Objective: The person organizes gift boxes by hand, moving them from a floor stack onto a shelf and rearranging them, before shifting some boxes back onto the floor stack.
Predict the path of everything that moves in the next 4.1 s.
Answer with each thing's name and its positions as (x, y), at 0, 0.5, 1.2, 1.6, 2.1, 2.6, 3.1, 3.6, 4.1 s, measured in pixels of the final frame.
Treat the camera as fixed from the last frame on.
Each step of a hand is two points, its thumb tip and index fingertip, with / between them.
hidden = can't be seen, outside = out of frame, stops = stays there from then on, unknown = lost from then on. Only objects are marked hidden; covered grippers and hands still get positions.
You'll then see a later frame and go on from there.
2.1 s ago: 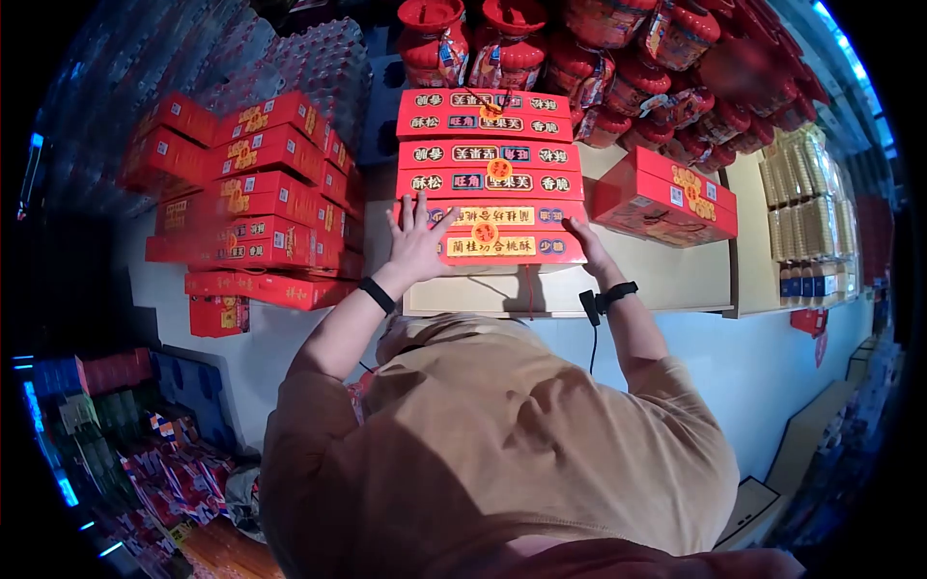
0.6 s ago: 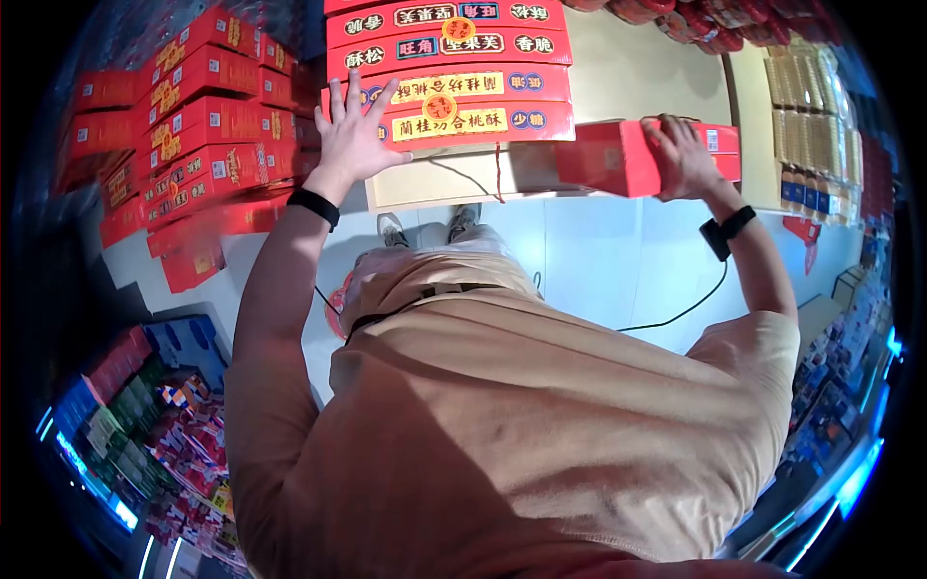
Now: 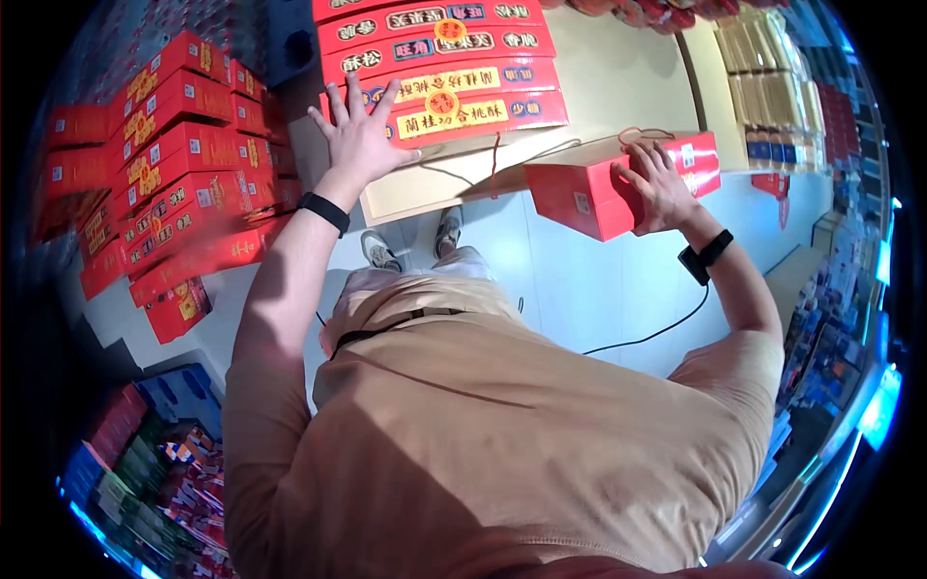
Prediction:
red gift box with cookie picture: (623, 182) (556, 192) (460, 188) (475, 184) (467, 176) (466, 169) (475, 164) (477, 175) (443, 172)
left hand: (409, 154)/(395, 78) (413, 155)/(396, 82) (401, 247)/(357, 190) (394, 245)/(353, 191) (378, 242)/(338, 204) (347, 211)/(361, 207) (380, 221)/(342, 179) (388, 230)/(346, 173) (386, 229)/(375, 214)
right hand: (636, 217)/(616, 160) (551, 230)/(526, 168) (428, 247)/(400, 179) (564, 177)/(572, 157) (555, 177)/(560, 149) (555, 177)/(562, 146) (571, 158)/(570, 137) (608, 158)/(568, 146) (548, 186)/(528, 181)

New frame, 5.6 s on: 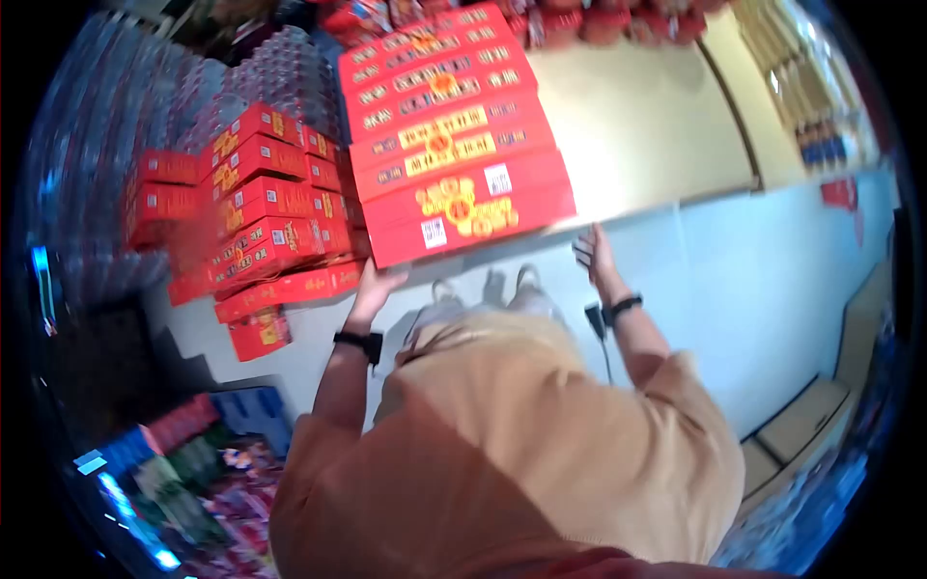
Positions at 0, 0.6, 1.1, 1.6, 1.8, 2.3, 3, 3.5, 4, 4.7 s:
left hand: (403, 274)/(391, 259) (413, 431)/(415, 437) (330, 374)/(333, 374) (327, 220)/(323, 206) (359, 179)/(350, 169) (377, 164)/(355, 142) (377, 162)/(358, 143) (381, 162)/(351, 153) (385, 161)/(360, 164) (339, 344)/(337, 339)
right hand: (595, 220)/(586, 230) (549, 257)/(560, 253) (618, 205)/(629, 210) (604, 78)/(604, 83) (569, 59)/(564, 70) (522, 53)/(494, 76) (516, 55)/(486, 77) (497, 29)/(472, 52) (515, 33)/(501, 58) (468, 97)/(485, 70)

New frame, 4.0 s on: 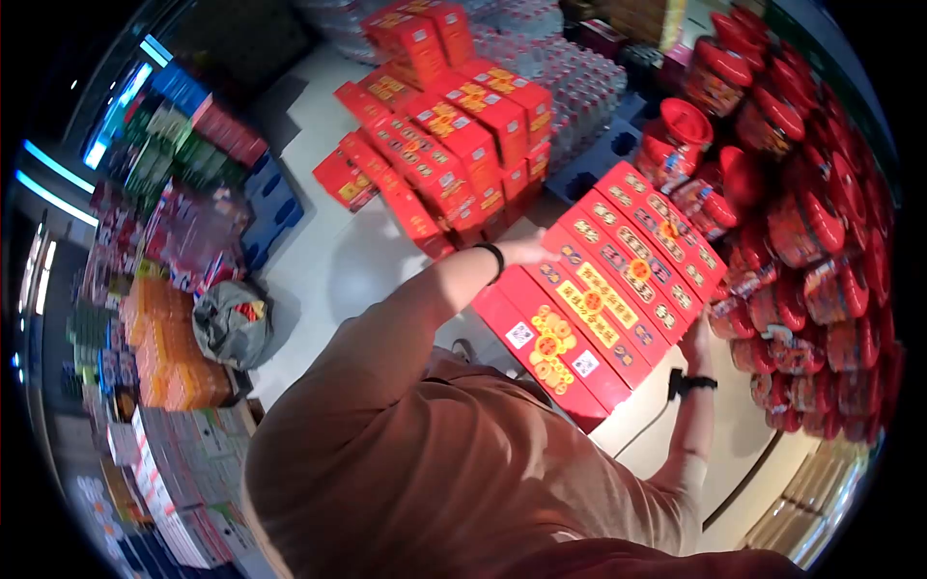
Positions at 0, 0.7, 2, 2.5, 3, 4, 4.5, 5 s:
red gift box with black labels: (420, 166) (420, 166) (420, 166) (423, 162) (407, 147) (421, 160) (384, 171) (322, 240)
left hand: (560, 259)/(547, 233) (387, 288)/(389, 280) (318, 183)/(316, 185) (349, 137)/(353, 135) (376, 154)/(400, 132) (377, 159)/(400, 135) (347, 197)/(353, 161) (301, 274)/(292, 241)
right hand: (711, 303)/(686, 299) (643, 306)/(670, 305) (393, 161)/(405, 137) (395, 162)/(409, 151) (383, 139)/(400, 125) (418, 186)/(446, 168) (398, 189)/(414, 161) (344, 257)/(358, 215)

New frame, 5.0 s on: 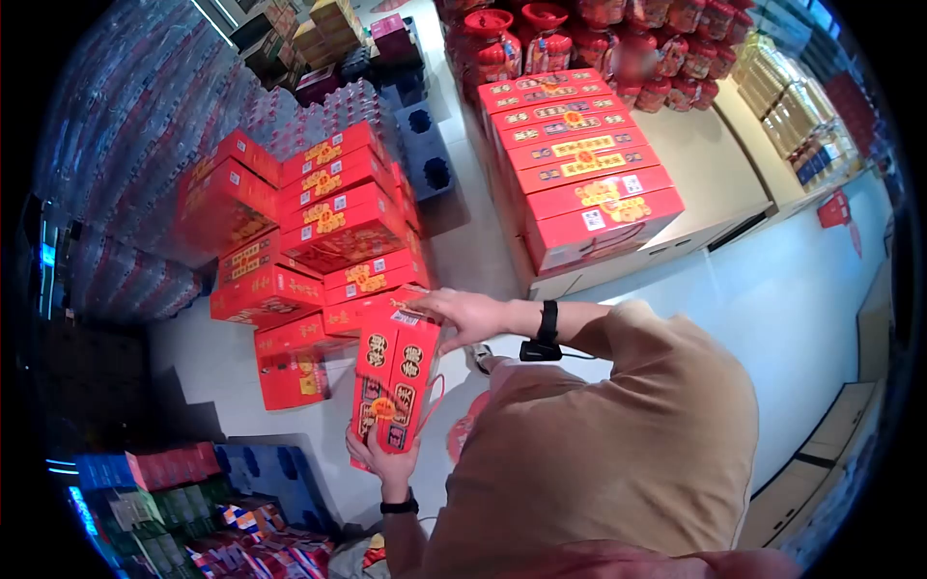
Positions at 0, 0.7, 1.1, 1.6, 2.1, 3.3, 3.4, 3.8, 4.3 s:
red gift box with black labels: (394, 384) (727, 315) (817, 195) (776, 174) (728, 173) (723, 175) (727, 173) (720, 182) (708, 174)
left hand: (414, 436)/(373, 421) (650, 421)/(677, 396) (799, 221)/(815, 182) (763, 196)/(769, 166) (717, 199)/(715, 160) (718, 208)/(708, 174) (719, 219)/(705, 188) (618, 327)/(597, 319) (628, 418)/(612, 425)
right hand: (443, 351)/(409, 303) (742, 305)/(764, 245) (819, 236)/(819, 214) (789, 219)/(793, 202) (747, 196)/(746, 186) (743, 201)/(741, 183) (746, 202)/(751, 176) (737, 212)/(721, 161) (721, 191)/(698, 157)

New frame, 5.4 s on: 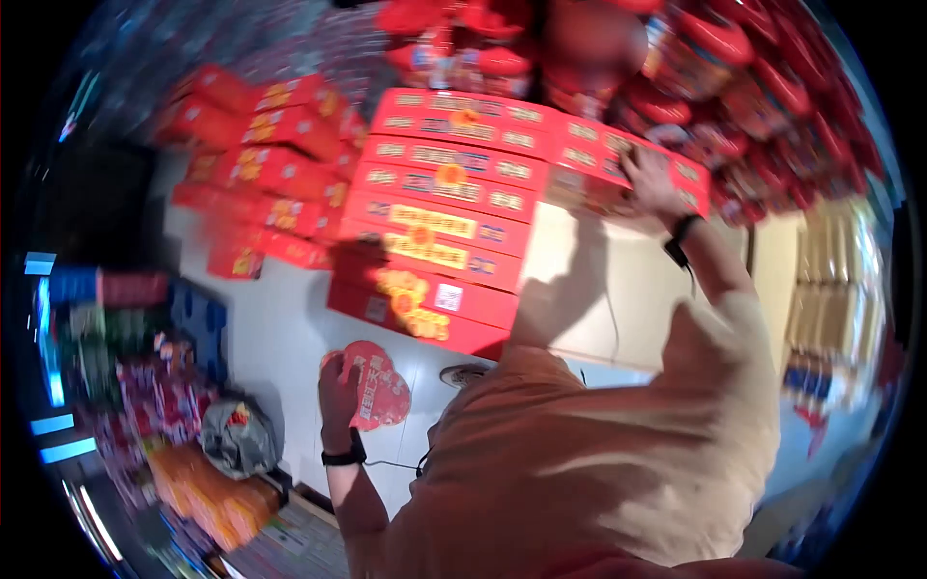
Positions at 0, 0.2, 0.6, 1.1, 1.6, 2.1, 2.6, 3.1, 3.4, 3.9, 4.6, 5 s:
slim red gift box with gold lettering: (213, 197) (213, 197) (213, 197) (213, 197) (213, 197) (213, 197) (205, 195) (208, 201) (193, 209) (185, 266) (225, 279) (234, 274)
left hand: (356, 367)/(347, 357) (361, 360)/(347, 349) (338, 354)/(328, 342) (297, 386)/(293, 372) (266, 401)/(263, 389) (216, 359)/(213, 357) (170, 293)/(171, 293) (168, 270)/(169, 264) (163, 259)/(159, 242) (168, 274)/(166, 252) (212, 282)/(213, 269) (225, 277)/(227, 270)
right hand: (622, 200)/(625, 151) (619, 190)/(624, 146) (612, 198)/(621, 150) (404, 281)/(422, 252) (197, 308)/(206, 294) (194, 241)/(199, 214) (195, 218)/(194, 189) (203, 219)/(195, 194) (178, 233)/(176, 210) (173, 271)/(170, 256) (230, 291)/(237, 274) (236, 336)/(248, 333)

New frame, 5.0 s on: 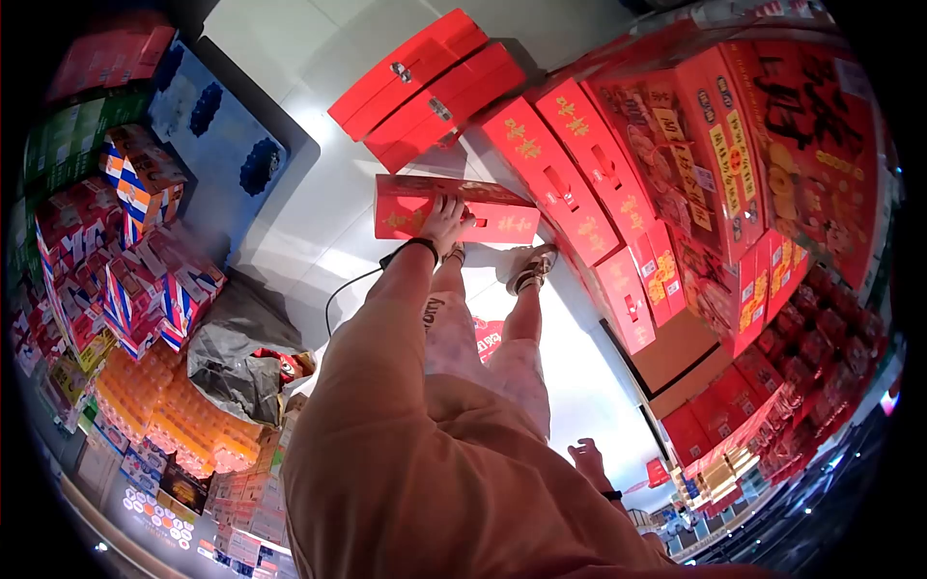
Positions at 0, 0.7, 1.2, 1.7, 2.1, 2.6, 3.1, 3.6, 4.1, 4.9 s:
slim red gift box with gold lettering: (455, 211) (486, 219) (487, 200) (500, 213) stops
red gift box with cookie picture: (731, 297) (731, 297) (731, 297) (731, 297) (741, 285) (739, 292) (720, 379) (669, 423) (667, 385) (601, 427)
left hand: (456, 229)/(466, 216) (494, 221)/(498, 216) (499, 238)/(500, 206) (547, 278)/(534, 265) (571, 328)/(553, 310) (586, 353)/(574, 335) (655, 441)/(707, 425) (645, 473)/(708, 462) (675, 434)/(718, 412) (621, 459)/(643, 445)
right hand: (570, 448)/(581, 442) (553, 457)/(559, 458) (562, 442)/(568, 440) (714, 373)/(735, 363) (730, 348)/(767, 320) (727, 351)/(763, 328) (694, 440)/(734, 426) (665, 481)/(704, 468) (691, 428)/(722, 404) (661, 434)/(664, 419)

